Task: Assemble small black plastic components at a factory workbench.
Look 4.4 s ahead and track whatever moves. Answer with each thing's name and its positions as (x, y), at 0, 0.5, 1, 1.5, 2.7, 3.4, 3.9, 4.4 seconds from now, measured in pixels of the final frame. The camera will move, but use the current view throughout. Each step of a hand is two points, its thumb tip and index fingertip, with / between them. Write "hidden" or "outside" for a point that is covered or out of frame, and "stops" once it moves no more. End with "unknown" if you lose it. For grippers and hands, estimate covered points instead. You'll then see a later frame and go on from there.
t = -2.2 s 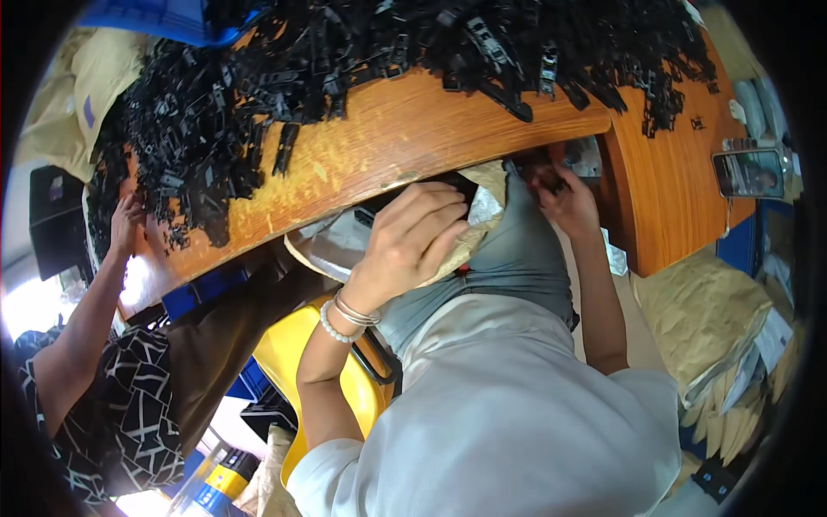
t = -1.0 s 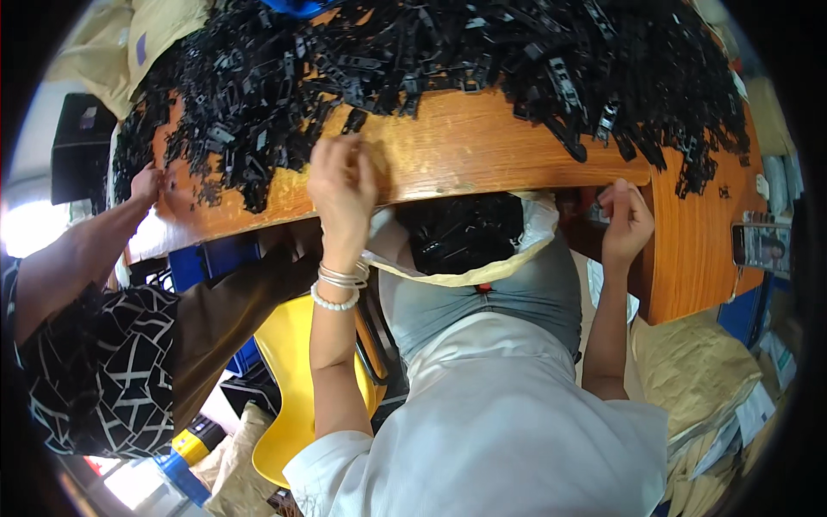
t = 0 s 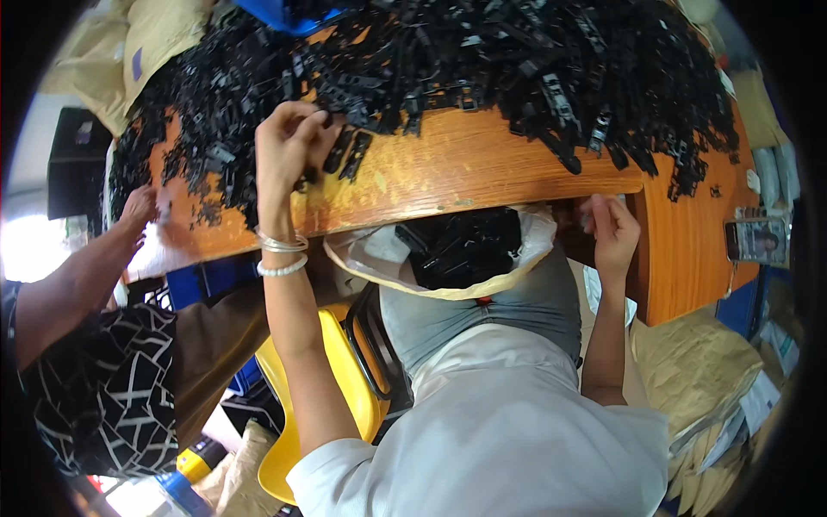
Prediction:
black plastic open frame: (318, 129) (338, 124) (411, 171) (483, 234) (502, 192) (458, 220) (501, 193) (485, 222)
small black plastic clip: hidden (678, 182) (654, 191) (505, 230) hidden hidden hidden hidden
black plastic cover shell: (355, 155) (355, 155) (355, 155) (355, 155) (408, 176) (455, 218) (499, 190) (484, 218)
left hand: (320, 118)/(317, 115) (345, 126)/(328, 102) (412, 186)/(405, 152) (460, 217)/(492, 199) (406, 193)/(405, 183) (476, 228)/(471, 224) (389, 31)/(391, 33) (385, 4)/(378, 18)
right hand: (600, 196)/(589, 206) (667, 176)/(685, 170) (651, 203)/(656, 201) (522, 235)/(516, 234) (519, 202)/(510, 192) (482, 233)/(489, 210) (523, 209)/(518, 188) (509, 231)/(502, 212)

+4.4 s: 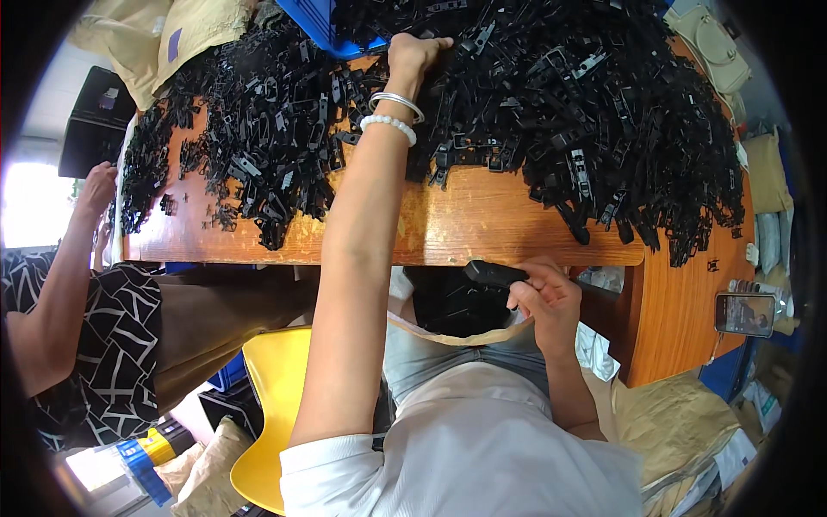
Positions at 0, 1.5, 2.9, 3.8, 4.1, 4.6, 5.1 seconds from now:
black plastic lever: hidden (371, 75) (466, 233) (486, 260) (488, 270) hidden hidden
left hand: (435, 40)/(426, 53) (380, 77)/(367, 70) (452, 240)/(453, 241) (474, 294)/(478, 253) (480, 299)/(480, 263) (425, 255)/(419, 242) (350, 168)/(344, 161)
right hand: (517, 288)/(514, 270) (512, 288)/(509, 267) (509, 281)/(505, 256) (511, 274)/(513, 247) (510, 285)/(509, 255) (505, 293)/(496, 278) (528, 289)/(516, 284)

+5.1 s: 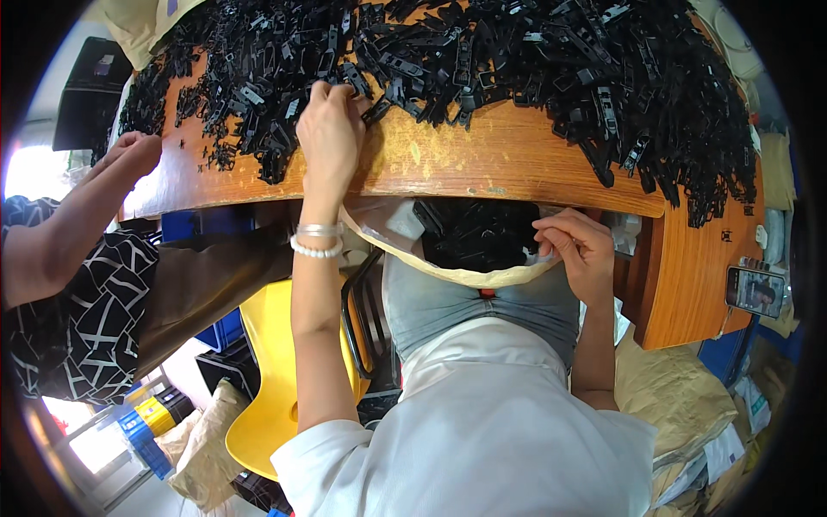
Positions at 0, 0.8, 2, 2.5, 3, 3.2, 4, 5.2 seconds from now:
left hand: (358, 99)/(352, 93) (448, 88)/(440, 60) (336, 84)/(336, 75) (331, 30)/(334, 22) (358, 52)/(347, 55) (348, 59)/(344, 52) (473, 197)/(490, 172) (514, 186)/(534, 215)
right hand: (550, 229)/(537, 224) (536, 224)/(523, 219) (530, 218)/(522, 212) (529, 227)/(522, 221) (526, 231)/(518, 225) (525, 232)/(517, 225) (672, 214)/(674, 203) (558, 238)/(547, 220)

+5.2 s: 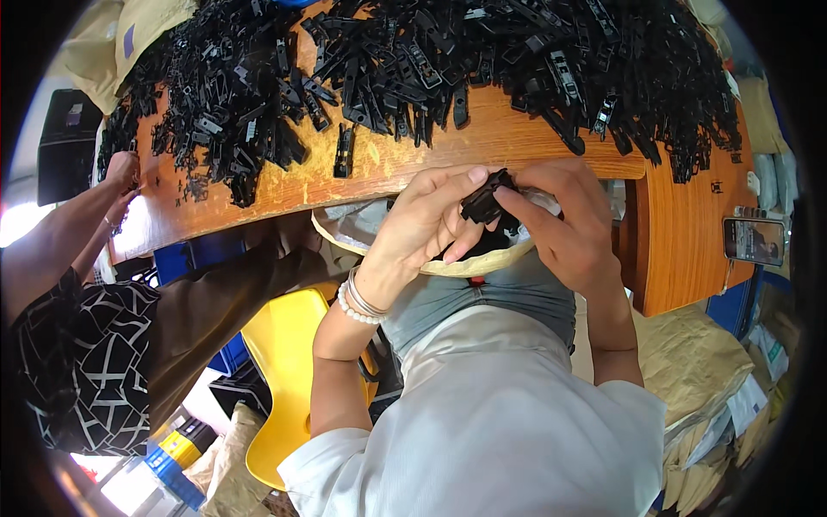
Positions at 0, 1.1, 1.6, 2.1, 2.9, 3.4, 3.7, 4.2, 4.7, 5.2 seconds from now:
black plastic open frame: (482, 200) (523, 163) (477, 163) (488, 174) (515, 171) (496, 159) (485, 188) (478, 199) (476, 202) hidden
black plastic cover shell: hidden (434, 114) (468, 153) (488, 170) (514, 168) (495, 156) (484, 186) (477, 197) (476, 201) hidden
black plastic lever: hidden hidden hidden hidden (391, 39) (446, 114) (466, 154) (469, 171) (474, 188) hidden
left hand: (470, 166)/(498, 192) (421, 133)/(414, 112) (477, 170)/(475, 160) (490, 170)/(484, 171) (395, 49)/(391, 38) (425, 125)/(432, 90) (429, 202)/(450, 147) (456, 211)/(453, 160) (470, 227)/(463, 187) (283, 121)/(280, 104)
right hand: (527, 213)/(509, 194) (550, 173)/(536, 161) (508, 172)/(507, 166) (519, 178)/(517, 150) (540, 180)/(534, 160) (531, 162)/(520, 138) (518, 185)/(516, 154) (512, 199)/(514, 166) (501, 202)/(502, 166) (510, 208)/(494, 195)

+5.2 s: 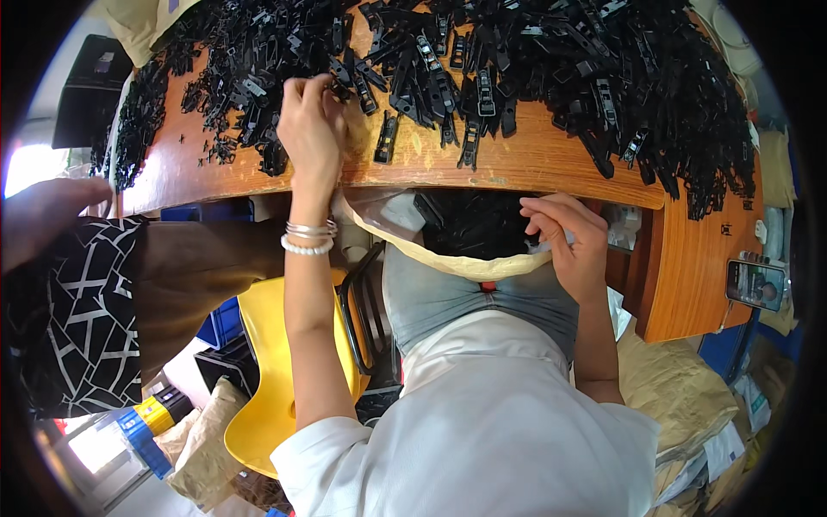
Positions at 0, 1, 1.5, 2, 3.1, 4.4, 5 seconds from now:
black plastic open frame: hidden (346, 60) (414, 78) (501, 151) (504, 210) (495, 187) (536, 167)
black plastic cover shell: (470, 143) (470, 143) (470, 143) (470, 143) (470, 143) (489, 179) (536, 163)
left hand: (328, 96)/(329, 79) (344, 38)/(344, 47) (420, 91)/(423, 67) (481, 122)/(517, 133) (496, 175)/(515, 199) (500, 198)/(499, 194) (514, 136)/(504, 137)
right hand: (538, 216)/(526, 201) (668, 196)/(665, 191) (684, 183)/(688, 186) (655, 170)/(653, 162) (531, 216)/(528, 198) (523, 196)/(521, 198) (562, 175)/(549, 157)

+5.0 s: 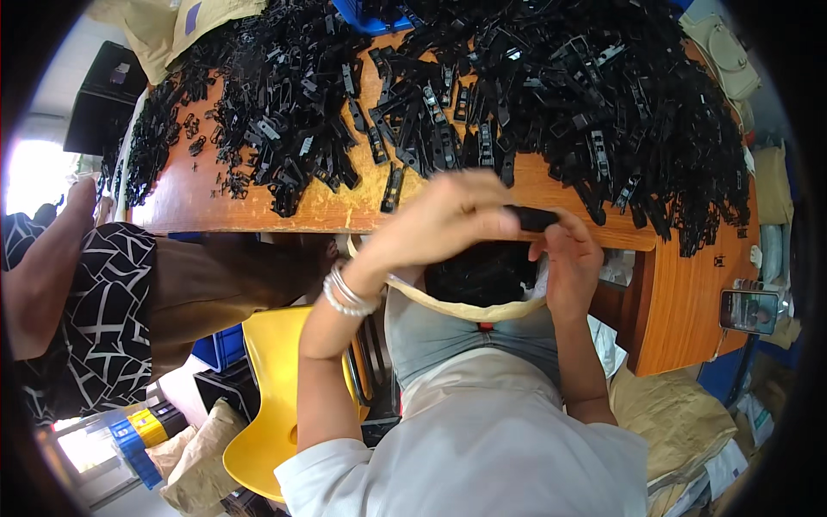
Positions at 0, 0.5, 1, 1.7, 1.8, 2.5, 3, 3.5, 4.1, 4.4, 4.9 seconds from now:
black plastic open frame: (530, 221) (538, 240) (532, 243) (517, 250) (507, 249) (502, 254) hidden hidden hidden hidden hidden
black plastic cover shell: (530, 218) (538, 236) (532, 240) (518, 248) (507, 247) (502, 252) hidden hidden hidden hidden hidden
black plastic lever: hidden hidden (471, 52) (502, 205) (506, 201) (499, 232) hidden hidden hidden hidden hidden
black plastic open frame: hidden hidden hidden hidden hidden hidden hidden hidden hidden (310, 98) (409, 153)
left hand: (509, 195)/(501, 194) (474, 40)/(467, 35) (465, 61)/(443, 51) (504, 229)/(516, 207) (509, 221)/(526, 202) (495, 267)/(501, 224) (466, 244)/(464, 218) (310, 143)/(306, 136) (319, 106)/(296, 110) (311, 94)/(314, 102) (427, 163)/(421, 132)
right hand: (554, 227)/(543, 209) (561, 242)/(553, 229) (553, 243)/(547, 230) (551, 238)/(539, 216) (539, 244)/(528, 223) (523, 251)/(524, 219) (524, 257)/(519, 233) (527, 261)/(516, 249) (531, 264)/(521, 254) (643, 233)/(640, 223) (676, 216)/(682, 218)

